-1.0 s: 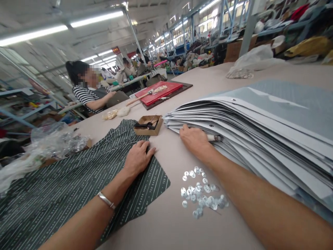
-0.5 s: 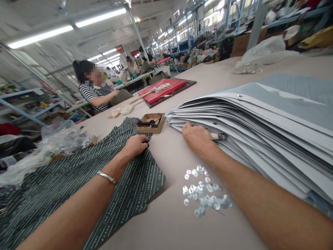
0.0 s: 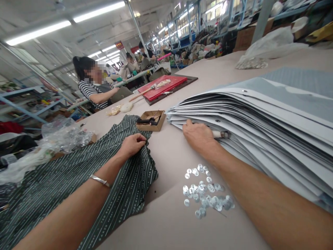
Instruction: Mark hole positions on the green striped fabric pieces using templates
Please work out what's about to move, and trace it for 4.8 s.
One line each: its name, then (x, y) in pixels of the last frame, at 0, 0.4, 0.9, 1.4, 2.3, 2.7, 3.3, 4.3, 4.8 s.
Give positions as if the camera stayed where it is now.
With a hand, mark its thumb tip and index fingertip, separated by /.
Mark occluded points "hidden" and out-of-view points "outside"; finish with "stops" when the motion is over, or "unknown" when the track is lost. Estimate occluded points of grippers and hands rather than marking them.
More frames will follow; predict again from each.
green striped fabric piece: (73, 184) (70, 182) (73, 203) (70, 210) outside outside (80, 233) hidden hidden
left hand: (147, 141)/(144, 140) (149, 139)/(146, 139) (155, 166)/(158, 166) (150, 137)/(149, 138) outside outside (88, 210)/(91, 191) outside outside
right hand: (189, 129)/(188, 130) (189, 129)/(188, 130) (190, 130)/(189, 132) (190, 133)/(190, 132) outside outside (75, 241)/(104, 219) outside outside

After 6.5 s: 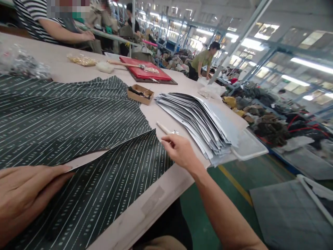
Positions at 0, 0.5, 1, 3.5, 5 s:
white-handled hand tool: (165, 129) (165, 129) (165, 129) hidden (32, 214)
small metal washer: hidden (171, 145) (172, 142) (79, 206) (77, 211)
right hand: (161, 144)/(157, 142) (173, 147)/(171, 147) (169, 145)/(169, 145) unknown

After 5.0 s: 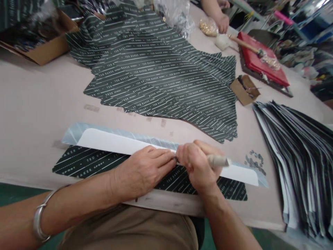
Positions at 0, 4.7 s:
green striped fabric piece: (156, 170) outside
white-handled hand tool: (206, 161) (209, 141)
left hand: (170, 170)/(177, 163) (144, 155)/(144, 133)
right hand: (187, 143)/(194, 165) (245, 185)/(246, 178)

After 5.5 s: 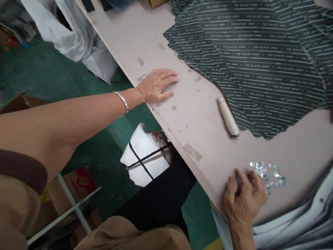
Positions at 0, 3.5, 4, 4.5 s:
right hand: (230, 178)/(237, 170) (194, 171)/(194, 172) (198, 170)/(197, 167) (195, 169)/(194, 165)

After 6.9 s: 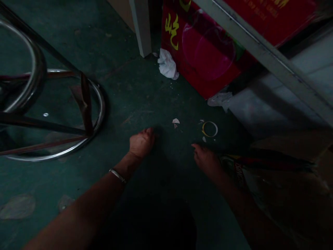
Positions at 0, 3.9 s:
crumpled white plastic scrap: (220, 101) (205, 124)
left hand: (155, 135)/(152, 131) (180, 199)/(177, 195)
right hand: (196, 154)/(191, 146) (206, 143)/(204, 141)

